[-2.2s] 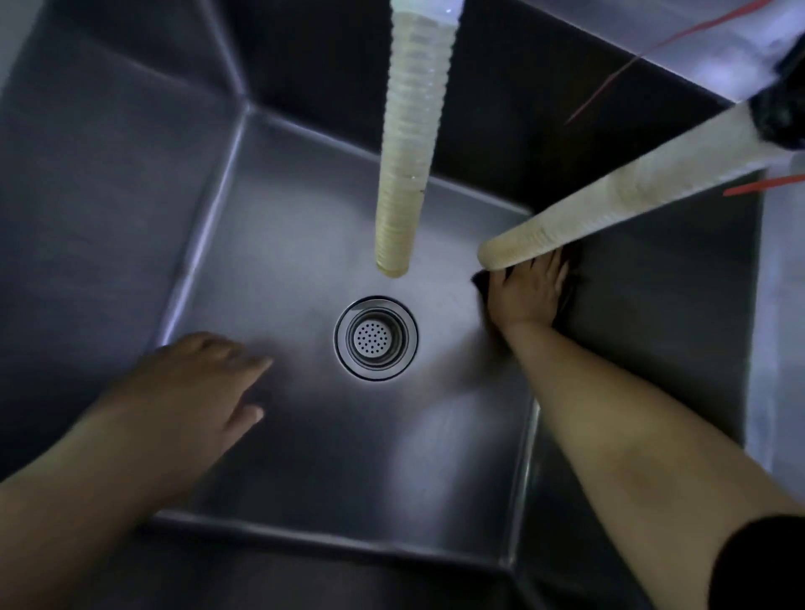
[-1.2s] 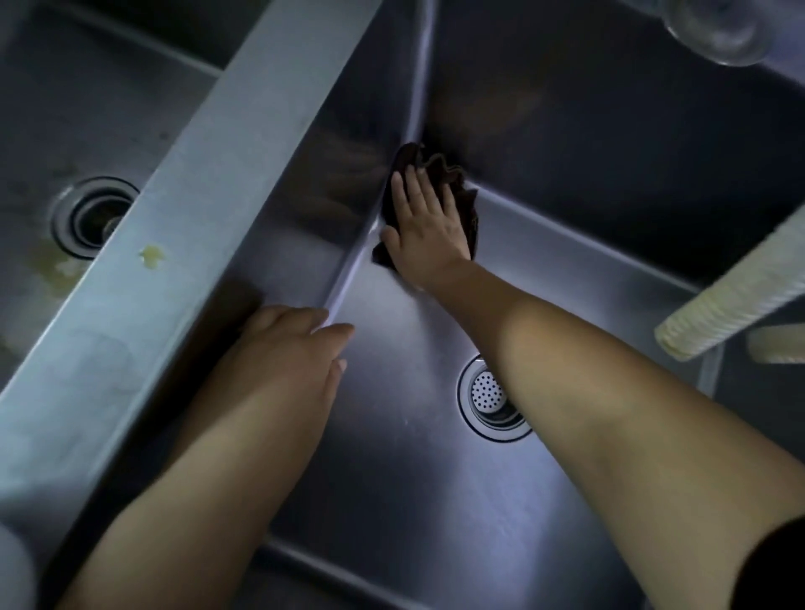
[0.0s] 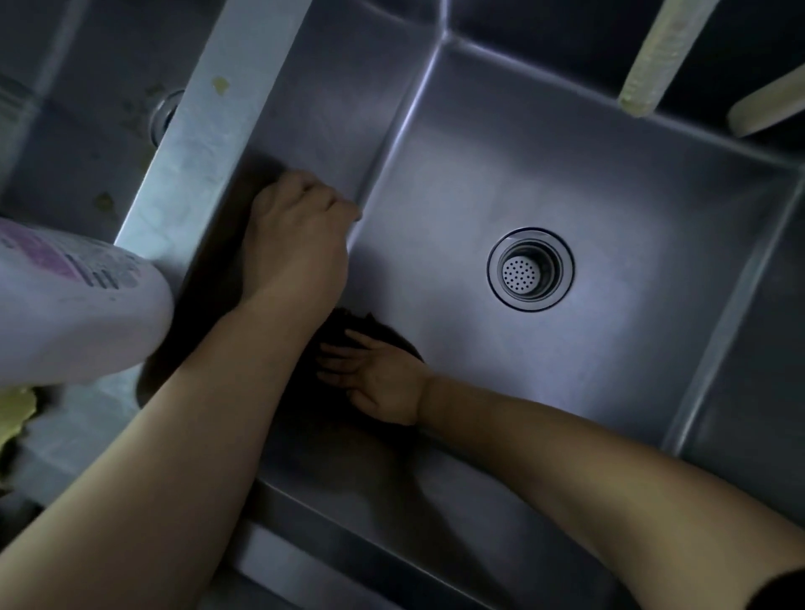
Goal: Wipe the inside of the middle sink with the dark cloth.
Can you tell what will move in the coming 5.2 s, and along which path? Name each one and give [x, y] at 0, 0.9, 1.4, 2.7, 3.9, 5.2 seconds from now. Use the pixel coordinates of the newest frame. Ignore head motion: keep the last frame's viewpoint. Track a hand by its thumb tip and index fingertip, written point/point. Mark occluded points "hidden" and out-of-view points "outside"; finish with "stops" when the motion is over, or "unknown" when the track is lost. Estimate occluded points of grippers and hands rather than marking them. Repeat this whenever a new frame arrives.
dark brown cloth: [362, 358] [478, 389] [506, 400] [689, 256] [444, 293] [468, 297]
left hand: [324, 235]/[339, 216] [404, 301]/[429, 283] [474, 432]/[519, 441] [716, 287]/[757, 265] [472, 323]/[473, 283] [485, 330]/[495, 290]
right hand: [348, 388]/[319, 368] [508, 413]/[480, 372] outside outside [659, 416]/[684, 424] [628, 407]/[621, 396]

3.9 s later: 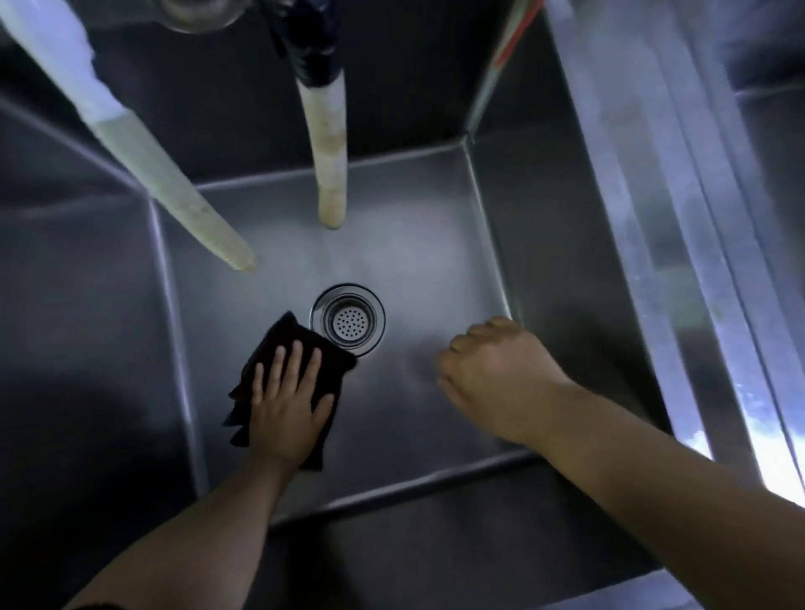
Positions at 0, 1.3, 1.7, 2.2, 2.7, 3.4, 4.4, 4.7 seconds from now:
dark brown cloth: [289, 387] [312, 375] [270, 358] [404, 345] [399, 226] [263, 351] [301, 404] [356, 399]
left hand: [326, 395]/[310, 360] [341, 391]/[330, 352] [310, 367]/[285, 331] [433, 387]/[446, 344] [434, 245]/[435, 202] [317, 355]/[277, 315] [220, 502]/[216, 490] [228, 508]/[223, 508]
right hand: [456, 391]/[467, 390] [453, 386]/[451, 376] [449, 376]/[454, 374] [463, 331]/[474, 340] [460, 329]/[462, 327] [451, 375]/[462, 378] [291, 447]/[266, 394] [368, 426]/[320, 405]

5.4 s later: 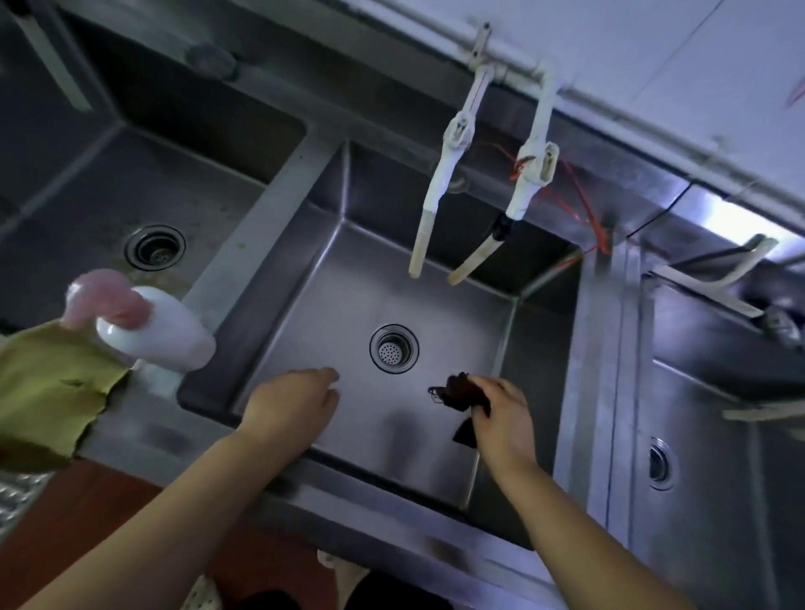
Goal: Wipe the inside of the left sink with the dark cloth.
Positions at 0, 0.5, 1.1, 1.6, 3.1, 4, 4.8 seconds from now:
dark brown cloth: [465, 402] [80, 546] outside outside outside [31, 249] [127, 138]
left hand: [336, 378]/[339, 360] [52, 554]/[63, 496] outside outside outside outside outside
right hand: [479, 407]/[468, 377] [116, 556]/[78, 482] outside outside [13, 268]/[51, 268] outside/[3, 246] [95, 144]/[110, 124]

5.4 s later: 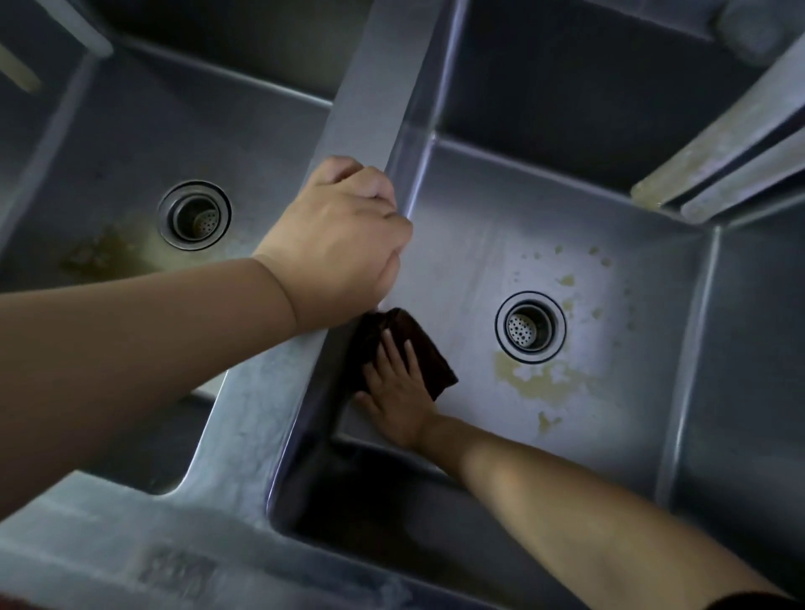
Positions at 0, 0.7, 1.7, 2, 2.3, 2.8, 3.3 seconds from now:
dark brown cloth: [402, 358] [472, 229] [433, 420] [434, 389] [465, 359] [641, 383] [579, 394]
left hand: [388, 245]/[383, 252] [404, 236]/[383, 251] [407, 253]/[378, 259] [422, 263]/[413, 269] [444, 311]/[448, 291] [432, 354]/[457, 293] [432, 368]/[454, 297]
right hand: [357, 390]/[363, 354] [450, 257]/[447, 229] [421, 457]/[397, 428] [419, 425]/[400, 395] [442, 391]/[427, 354] [605, 395]/[619, 357] [526, 387]/[570, 370]

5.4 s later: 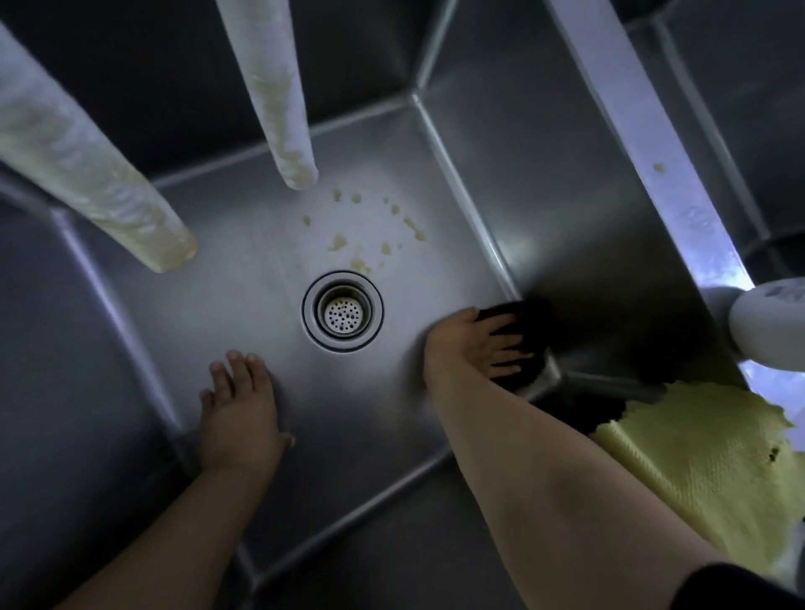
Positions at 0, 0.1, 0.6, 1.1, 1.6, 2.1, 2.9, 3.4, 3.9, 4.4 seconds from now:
dark brown cloth: [506, 345] [487, 309] [419, 210] [432, 210] [384, 169] [382, 205] [272, 216] [378, 140] [196, 198] [178, 215]
left hand: [296, 429]/[251, 351] [296, 428]/[251, 350] [294, 430]/[247, 347] [322, 441]/[237, 353] [323, 441]/[235, 355] [318, 442]/[233, 354] [318, 439]/[232, 355] [316, 441]/[225, 357] [311, 433]/[225, 355] [318, 439]/[228, 354]
right hand: [473, 315]/[510, 320] [452, 285]/[493, 281] [389, 211]/[411, 177] [403, 219]/[424, 180] [355, 187]/[353, 140] [350, 222]/[353, 176] [253, 255]/[231, 207] [340, 132]/[377, 109] [133, 219]/[170, 175] [179, 252]/[134, 215]

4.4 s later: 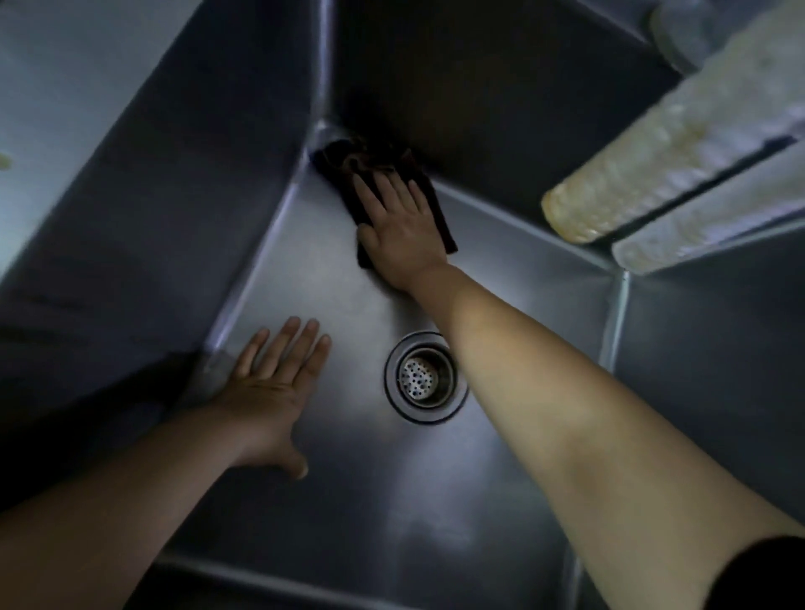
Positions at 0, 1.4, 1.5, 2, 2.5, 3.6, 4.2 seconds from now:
dark brown cloth: [390, 201] [444, 271] [487, 282] [461, 402] [447, 390] [456, 392] [456, 395]
left hand: [308, 475]/[323, 328] [314, 475]/[325, 329] [313, 475]/[323, 328] [310, 474]/[318, 326] [312, 474]/[324, 328] [374, 458]/[408, 375] [376, 461]/[404, 372]
right hand: [363, 224]/[363, 175] [414, 295]/[423, 245] [455, 304]/[469, 258] [416, 424]/[431, 382] [412, 385]/[417, 404] [410, 402]/[413, 384] [413, 382]/[419, 396]

